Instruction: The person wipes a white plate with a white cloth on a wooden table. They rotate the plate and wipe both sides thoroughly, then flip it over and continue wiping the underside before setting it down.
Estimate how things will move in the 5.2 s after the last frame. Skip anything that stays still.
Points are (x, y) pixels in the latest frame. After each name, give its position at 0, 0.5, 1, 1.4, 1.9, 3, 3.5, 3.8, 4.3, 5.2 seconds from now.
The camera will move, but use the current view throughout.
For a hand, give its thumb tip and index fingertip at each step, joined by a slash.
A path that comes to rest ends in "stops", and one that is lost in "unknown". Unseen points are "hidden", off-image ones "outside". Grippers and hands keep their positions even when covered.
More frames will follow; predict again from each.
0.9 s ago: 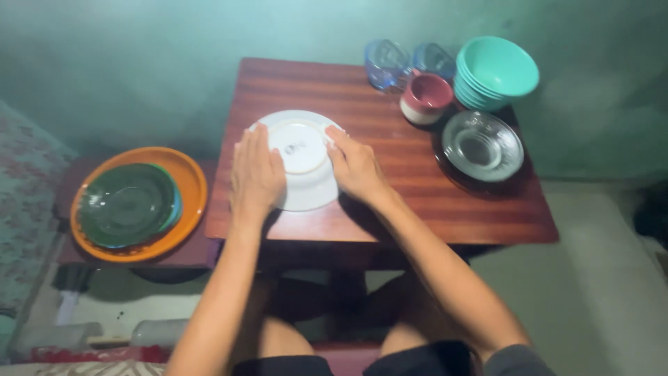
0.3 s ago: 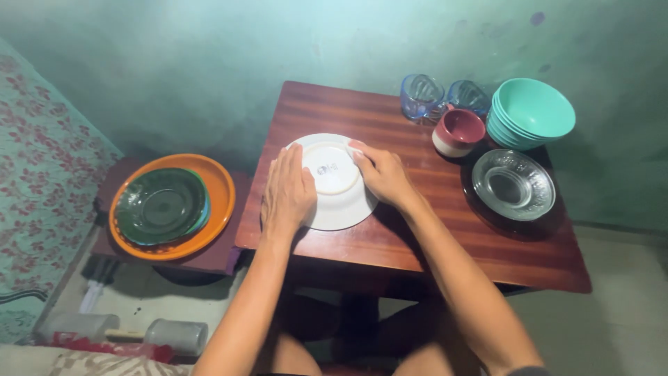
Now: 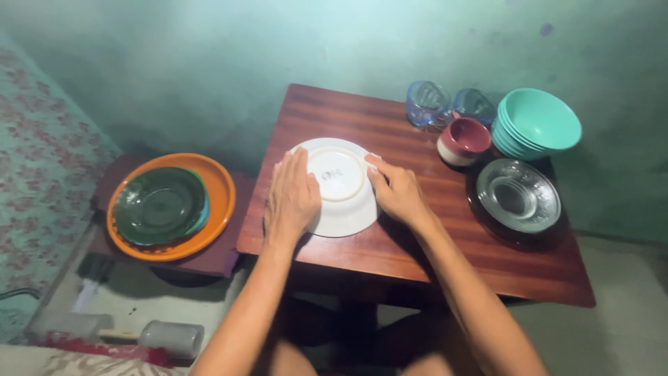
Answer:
white ceramic plate: (331, 186) (331, 186) (331, 186) (331, 186) (331, 186) (331, 186) (331, 186) (331, 186) (358, 198) (367, 189)
small white cloth: (369, 163) (328, 157) (333, 163) (333, 166) (327, 140) hidden (342, 141) (383, 185) (453, 199) (453, 199)
left hand: (311, 177)/(304, 151) (310, 173)/(302, 149) (301, 180)/(301, 159) (302, 179)/(295, 157) (297, 178)/(293, 155) (301, 179)/(301, 158) (297, 181)/(297, 159) (294, 182)/(294, 160) (305, 167)/(291, 169) (294, 132)/(291, 141)
right hand: (372, 170)/(365, 159) (332, 181)/(322, 165) (324, 187)/(314, 170) (350, 216)/(316, 184) (332, 138)/(323, 136) (315, 207)/(303, 197) (341, 144)/(337, 140) (386, 185)/(381, 172) (402, 201)/(402, 180) (383, 229)/(392, 173)

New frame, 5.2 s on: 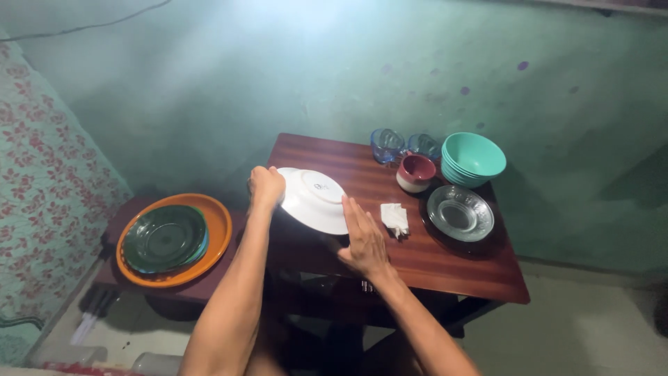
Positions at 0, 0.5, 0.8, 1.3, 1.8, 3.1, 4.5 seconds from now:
white ceramic plate: (312, 200) (347, 163) (333, 178) (324, 188) (331, 182) (327, 162) (308, 160)
small white cloth: (395, 218) (391, 226) (388, 231) (384, 241) (369, 227) stops
left hand: (270, 169)/(268, 178) (302, 154)/(291, 162) (294, 178)/(294, 179) (290, 187)/(290, 190) (299, 185)/(300, 191) (293, 166)/(291, 174) (273, 167)/(274, 167)
right hand: (341, 245)/(344, 196) (365, 176)/(373, 179) (379, 186)/(380, 185) (382, 220)/(383, 222) (375, 195)/(377, 186) (366, 181)/(363, 171) (343, 185)/(340, 171)

